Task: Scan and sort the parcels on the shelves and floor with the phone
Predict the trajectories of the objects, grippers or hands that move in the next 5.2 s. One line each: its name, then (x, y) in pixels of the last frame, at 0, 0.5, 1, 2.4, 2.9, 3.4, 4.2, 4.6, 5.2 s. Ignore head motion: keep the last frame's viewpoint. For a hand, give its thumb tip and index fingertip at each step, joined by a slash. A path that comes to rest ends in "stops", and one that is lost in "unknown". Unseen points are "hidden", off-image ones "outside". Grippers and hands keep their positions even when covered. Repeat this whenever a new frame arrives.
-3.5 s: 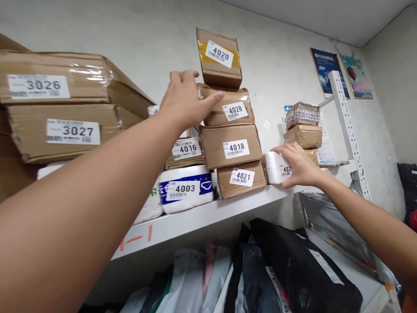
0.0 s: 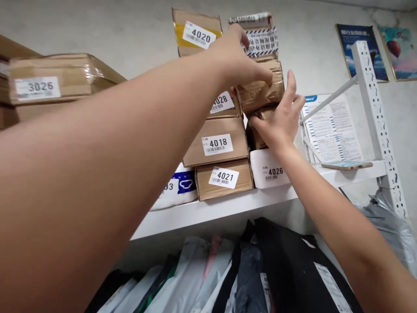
stack of three small taped parcels: (259, 83) (261, 93) (261, 95) (262, 96) (262, 96) hidden hidden hidden hidden
smartphone: (347, 164) (347, 164) (347, 164) (347, 164) (357, 168) outside outside outside outside
left hand: (266, 90)/(248, 48) (267, 92)/(254, 60) (262, 87)/(245, 71) (196, 100)/(167, 71) unknown
right hand: (256, 112)/(292, 72) (259, 114)/(266, 107) (270, 98)/(269, 96) (317, 122)/(324, 120) (400, 117)/(375, 147) outside outside outside outside

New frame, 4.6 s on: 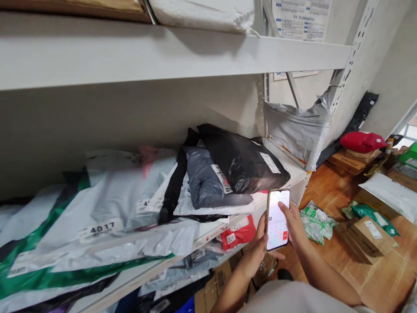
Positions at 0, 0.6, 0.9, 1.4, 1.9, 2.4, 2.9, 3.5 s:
white plastic mailer: (190, 203) (190, 203) (190, 203) (190, 203) (190, 203) (190, 203) (199, 203) (186, 207)
left hand: (267, 232)/(266, 207) (259, 226)/(260, 204) (261, 227)/(260, 204) (268, 245)/(260, 205) (261, 243)/(259, 205) (257, 232)/(266, 223) (221, 204)/(200, 195) (205, 219)/(179, 219)
right hand: (277, 202)/(276, 203) (277, 222)/(267, 210) (271, 224)/(268, 209) (277, 227)/(268, 202) (274, 220)/(267, 206) (265, 242)/(270, 207) (278, 245)/(272, 207) (274, 254)/(259, 216)

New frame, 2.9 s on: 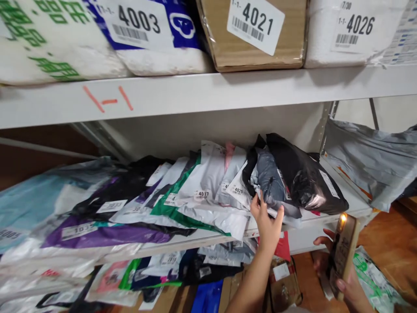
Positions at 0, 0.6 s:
smartphone: (343, 255) (331, 252)
white plastic mailer: (264, 198) (254, 198)
left hand: (278, 206)/(264, 192) (263, 214)/(245, 205)
right hand: (340, 280)/(329, 232) (332, 287)/(311, 234)

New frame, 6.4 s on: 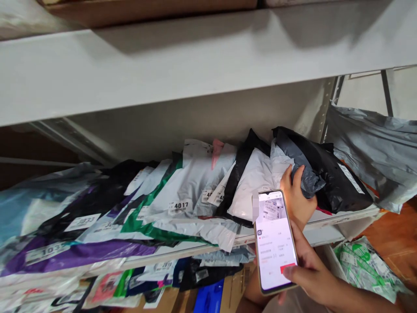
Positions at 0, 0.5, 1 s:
smartphone: (275, 241) (272, 242) (265, 264)
right hand: (279, 277)/(281, 217) (277, 250)/(280, 216) (271, 242)/(250, 250)

